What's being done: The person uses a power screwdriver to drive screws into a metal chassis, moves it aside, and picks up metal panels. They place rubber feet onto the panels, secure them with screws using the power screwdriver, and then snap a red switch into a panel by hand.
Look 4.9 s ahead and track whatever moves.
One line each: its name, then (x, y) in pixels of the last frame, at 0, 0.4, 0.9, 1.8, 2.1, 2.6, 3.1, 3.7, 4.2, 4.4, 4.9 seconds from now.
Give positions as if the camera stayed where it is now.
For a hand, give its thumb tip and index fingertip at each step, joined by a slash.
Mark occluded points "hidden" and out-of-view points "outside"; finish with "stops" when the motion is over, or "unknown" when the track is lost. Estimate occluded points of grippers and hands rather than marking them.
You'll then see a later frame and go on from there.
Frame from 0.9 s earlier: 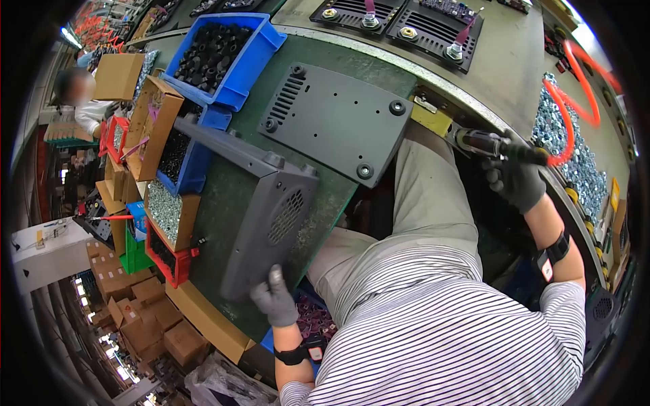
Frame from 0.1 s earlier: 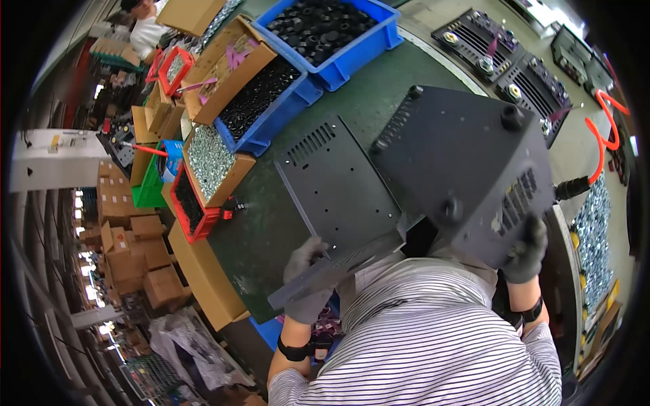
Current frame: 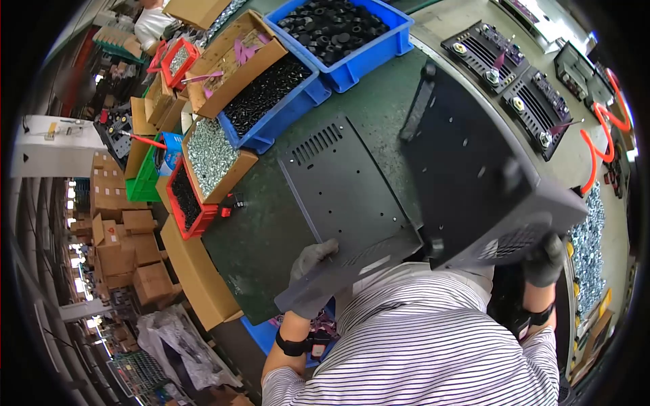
dark L-shaped metal chassis panel: (347, 208) (351, 203) (352, 192) (374, 258) (374, 258) (374, 258) (374, 258) (374, 258) (374, 258) (361, 242) (340, 212)
dark L-shaped metal chassis panel: (479, 181) (414, 169) (378, 159) (535, 189) (535, 189) (501, 182) (510, 169) (444, 181) stops
red and black rocker switch: (225, 211) (225, 211) (225, 211) (366, 205) (522, 160) (513, 146) (504, 133) (507, 136) stops
red and black rocker switch: (239, 204) (239, 204) (239, 204) hidden hidden hidden hidden (423, 91) (431, 209) (395, 196) (400, 196)
left hand: (350, 265)/(330, 241) (341, 264)/(340, 255) (351, 257)/(350, 246) (477, 338)/(470, 190) (529, 206)/(494, 134) (514, 181)/(480, 128) (517, 153)/(470, 130) (529, 46)/(500, 51) (349, 250)/(348, 207) (360, 269)/(347, 238) (389, 272)/(339, 248)
right hand: (553, 252)/(546, 225) (519, 220)/(530, 202) (479, 183)/(468, 149) (464, 342)/(496, 303) (562, 208)/(583, 169) (518, 172)/(524, 152) (527, 149)/(537, 118) (507, 182)/(547, 132) (444, 278)/(453, 248) (412, 266)/(426, 244) (405, 266)/(405, 228)

